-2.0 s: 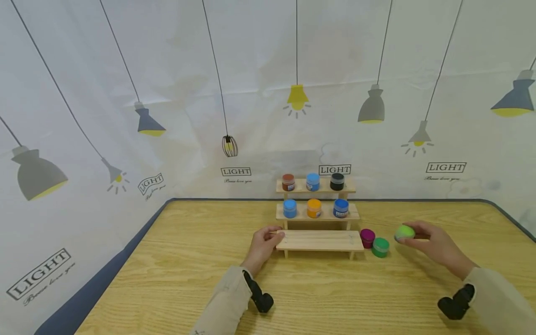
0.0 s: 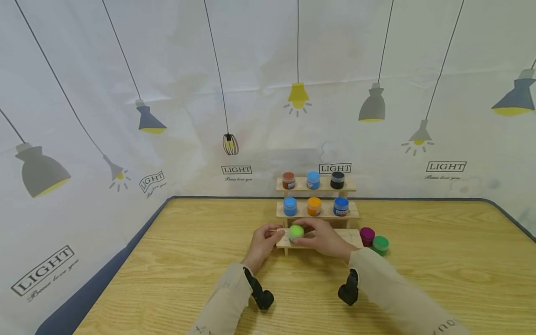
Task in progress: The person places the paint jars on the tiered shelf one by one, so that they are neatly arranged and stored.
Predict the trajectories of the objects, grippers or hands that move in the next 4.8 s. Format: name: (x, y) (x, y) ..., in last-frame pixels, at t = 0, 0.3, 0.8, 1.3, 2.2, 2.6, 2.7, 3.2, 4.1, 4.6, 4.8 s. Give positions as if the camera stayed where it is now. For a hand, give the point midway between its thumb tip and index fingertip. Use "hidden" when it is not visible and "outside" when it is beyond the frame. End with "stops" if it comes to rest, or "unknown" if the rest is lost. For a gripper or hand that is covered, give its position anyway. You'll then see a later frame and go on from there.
right hand: (293, 229) (288, 229) (287, 231) (288, 231) (311, 231) (332, 234) (341, 232) (365, 227) (371, 236) (371, 240) (371, 241)

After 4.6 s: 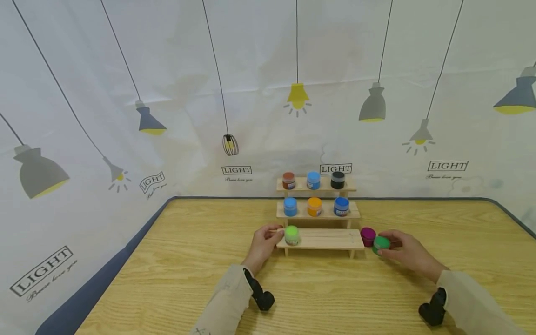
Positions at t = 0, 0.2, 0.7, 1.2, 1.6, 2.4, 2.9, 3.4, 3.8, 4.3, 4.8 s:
dark green paint jar: (381, 246) (382, 245) (383, 245) (379, 243) (367, 240) (336, 236) (321, 235) (315, 236) stops
right hand: (372, 240) (372, 241) (372, 240) (369, 236) (358, 233) (330, 231) (316, 230) stops

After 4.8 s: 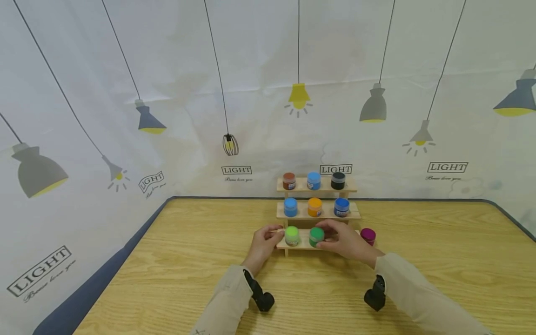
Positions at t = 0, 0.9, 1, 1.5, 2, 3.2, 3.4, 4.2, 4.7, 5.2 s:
right hand: (314, 233) (342, 230) (347, 230) (366, 224) (370, 225) (360, 234) (360, 234) (367, 233) (367, 229) (354, 228)

